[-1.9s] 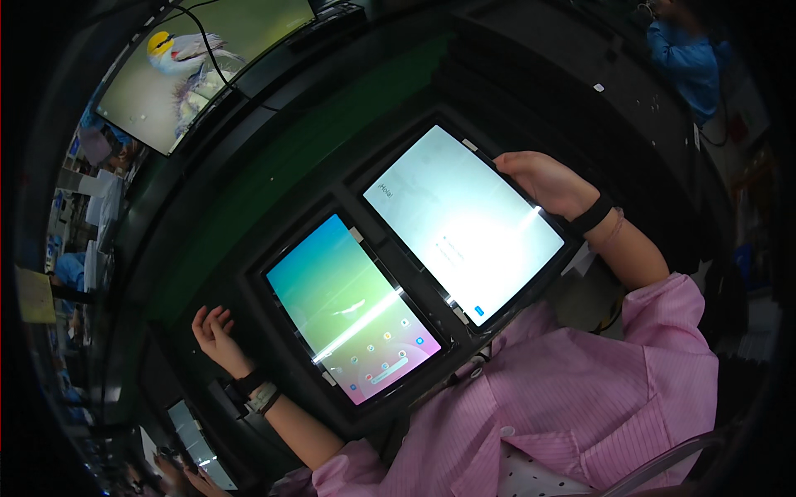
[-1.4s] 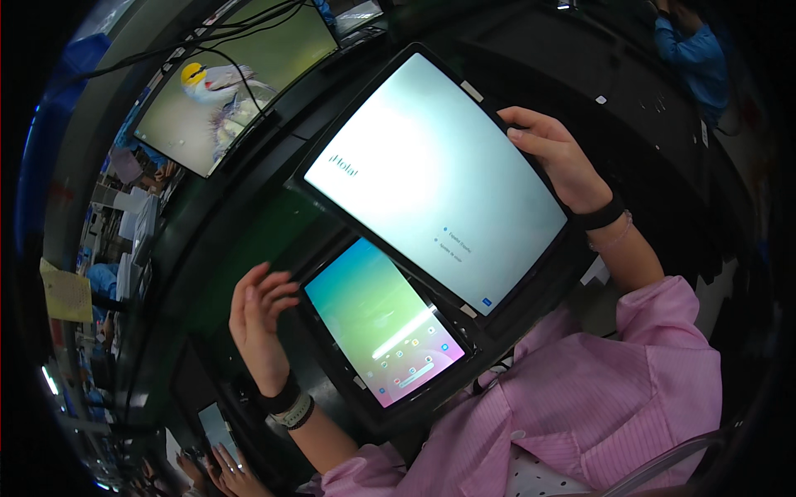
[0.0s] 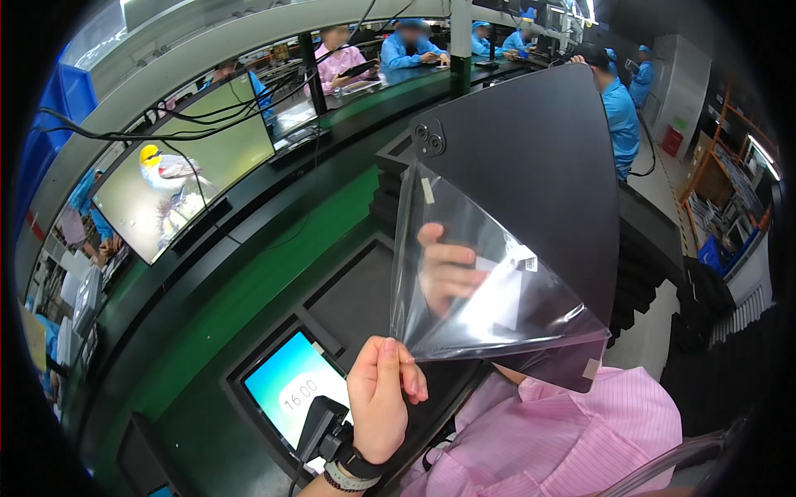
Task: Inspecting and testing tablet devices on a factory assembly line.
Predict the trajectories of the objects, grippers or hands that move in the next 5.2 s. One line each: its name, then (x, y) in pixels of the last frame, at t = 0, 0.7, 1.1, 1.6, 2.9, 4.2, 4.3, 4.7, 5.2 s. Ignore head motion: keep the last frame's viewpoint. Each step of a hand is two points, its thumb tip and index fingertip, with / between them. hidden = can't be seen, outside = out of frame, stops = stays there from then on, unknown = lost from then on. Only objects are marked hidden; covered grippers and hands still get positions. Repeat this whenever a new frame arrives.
dark gray tablet with protective film: (516, 224) (555, 249) (548, 252) (371, 337) (339, 369) (215, 434) (223, 444) (222, 462) (229, 452)
left hand: (385, 338)/(405, 361) (419, 387)/(431, 400) (346, 397)/(370, 411) (199, 376)/(223, 383) (320, 433)/(290, 399) (251, 450)/(251, 409) (258, 448)/(261, 423) (277, 433)/(282, 447) (275, 435)/(279, 443)
right hand: (473, 243)/(429, 228) (485, 259)/(476, 265) (497, 250)/(467, 260) (422, 280)/(404, 281) (386, 246)/(366, 238) (319, 383)/(330, 389) (303, 365)/(314, 374) (296, 357)/(307, 367) (289, 345)/(288, 354)

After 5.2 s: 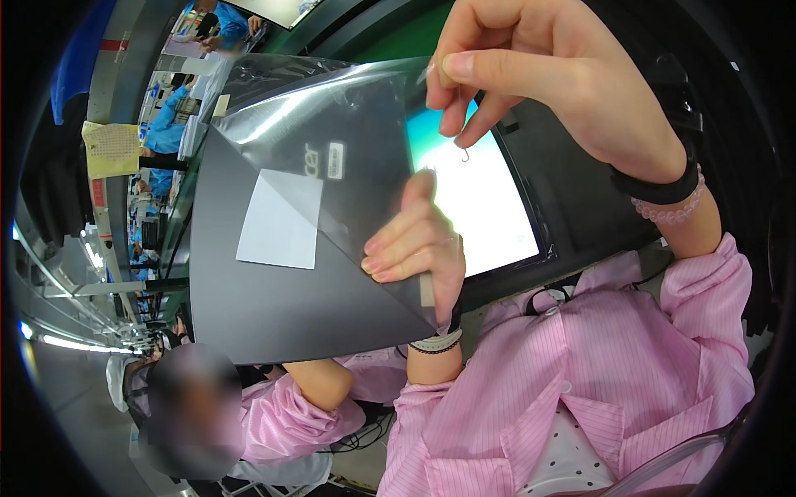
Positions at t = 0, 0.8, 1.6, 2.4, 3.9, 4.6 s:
dark gray tablet with protective film: (311, 217) (434, 160) (514, 124) (573, 190) (583, 129) (583, 129)
left hand: (389, 203)/(391, 215) (368, 197)/(411, 186) (493, 200)/(492, 164) (515, 156)/(516, 126) (382, 193)/(360, 142) (371, 205)/(348, 183)
right hand: (454, 66)/(448, 83) (567, 0)/(550, 29) (634, 78)/(573, 94) (699, 125)/(644, 116) (652, 190)/(645, 183) (626, 218)/(610, 198)

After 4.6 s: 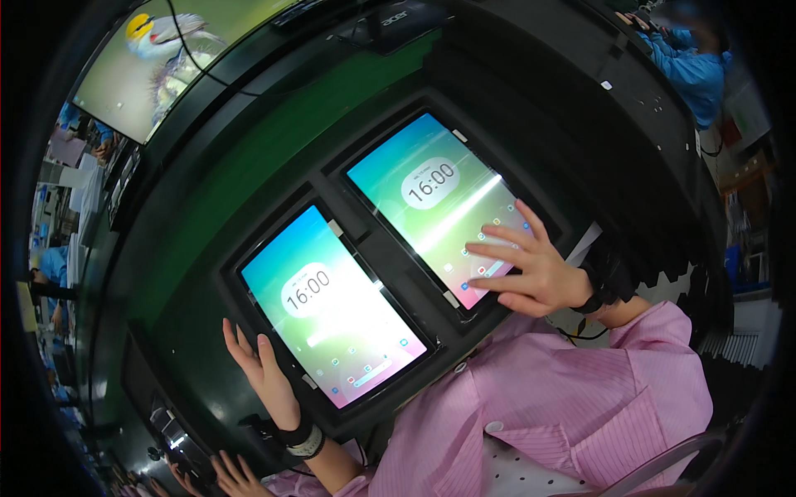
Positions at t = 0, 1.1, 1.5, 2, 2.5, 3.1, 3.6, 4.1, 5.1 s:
left hand: (260, 337)/(232, 317) (337, 389)/(300, 362) (331, 372)/(293, 347) (313, 382)/(274, 362) (329, 384)/(263, 366) (330, 385)/(268, 362) (334, 381)/(270, 360) (305, 309)/(295, 274) (316, 284)/(321, 257)
right hand: (507, 280)/(486, 268) (512, 268)/(489, 254) (502, 249)/(478, 237) (514, 193)/(505, 162) stops

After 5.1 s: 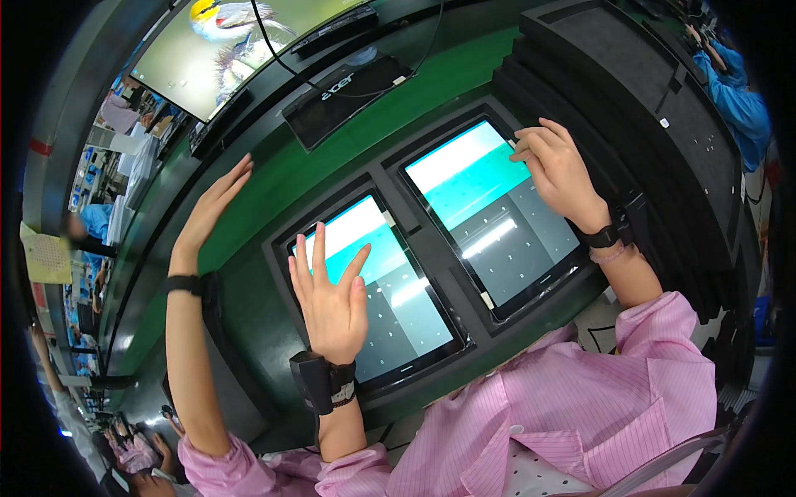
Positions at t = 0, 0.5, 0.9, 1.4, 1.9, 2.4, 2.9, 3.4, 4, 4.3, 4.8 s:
left hand: (354, 278)/(362, 253) (332, 278)/(341, 252) (343, 279)/(355, 258) (361, 282)/(369, 251) (290, 293)/(267, 253) (336, 348)/(334, 319) (343, 345)/(343, 315) (331, 351)/(327, 321) (337, 347)/(338, 314) (348, 292)/(354, 259) (360, 288)/(375, 250)
right hand: (525, 157)/(518, 154) (527, 153)/(520, 153) (515, 169)/(505, 168) (525, 155)/(518, 153) (537, 144)/(525, 126) (542, 205)/(524, 194) (507, 227)/(490, 220) (499, 241)/(477, 234) (521, 210)/(504, 203) (525, 154)/(514, 151) (527, 157)/(520, 156)

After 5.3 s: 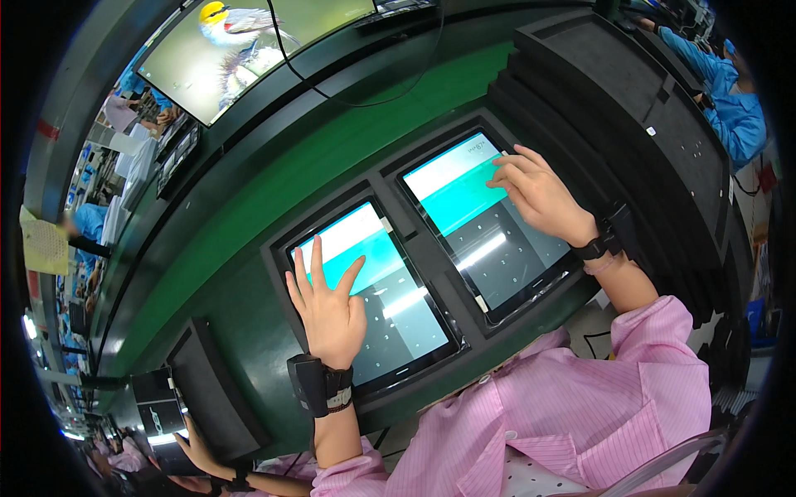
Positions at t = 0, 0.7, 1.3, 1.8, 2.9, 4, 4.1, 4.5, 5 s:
dark gray tablet with protective film: (489, 221) (489, 221) (489, 221) (489, 221) (489, 221) (489, 221) (489, 221) (487, 218) (382, 105)
dark gray tablet with protective film: (372, 298) (372, 298) (372, 298) (372, 298) (372, 298) (372, 298) (372, 298) (368, 287) (286, 158)
black foam two-slot tray: (432, 261) (432, 261) (432, 261) (432, 261) (432, 261) (432, 261) (432, 261) (429, 253) (333, 135)
left hand: (344, 299)/(357, 263) (342, 300)/(355, 259) (350, 299)/(364, 251) (337, 304)/(336, 249) (334, 371)/(299, 345) (335, 371)/(295, 346) (352, 381)/(295, 349) (375, 399)/(309, 347) (276, 227)/(239, 220)
right hand: (510, 184)/(501, 182) (528, 165)/(519, 165) (525, 167)/(515, 165) (530, 166)/(515, 153) (576, 223)/(570, 203) (586, 220)/(576, 208) (585, 229)/(576, 209) (566, 283)/(560, 206) (433, 142)/(453, 96)

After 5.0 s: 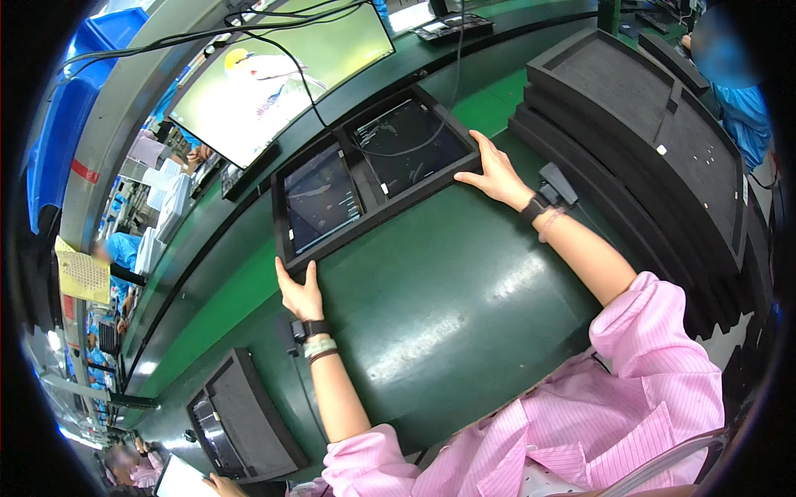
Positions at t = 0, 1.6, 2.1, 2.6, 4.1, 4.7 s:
dark gray tablet with protective film: (408, 144) (331, 175) stops
dark gray tablet with protective film: (321, 199) (262, 233) stops
black foam two-slot tray: (364, 175) (295, 207) stops
black foam tray with white specks: (664, 127) (664, 127) (664, 127) (664, 127) (472, 253) (451, 262)
left hand: (314, 263)/(277, 257) outside (412, 459)/(413, 463) (326, 485)/(314, 477) (375, 294)/(376, 277) (328, 291)/(313, 257)
right hand: (459, 178)/(474, 130) (484, 168)/(485, 142) (479, 162)/(476, 138) (584, 169)/(590, 136) (501, 352)/(498, 343) (482, 166)/(471, 171)

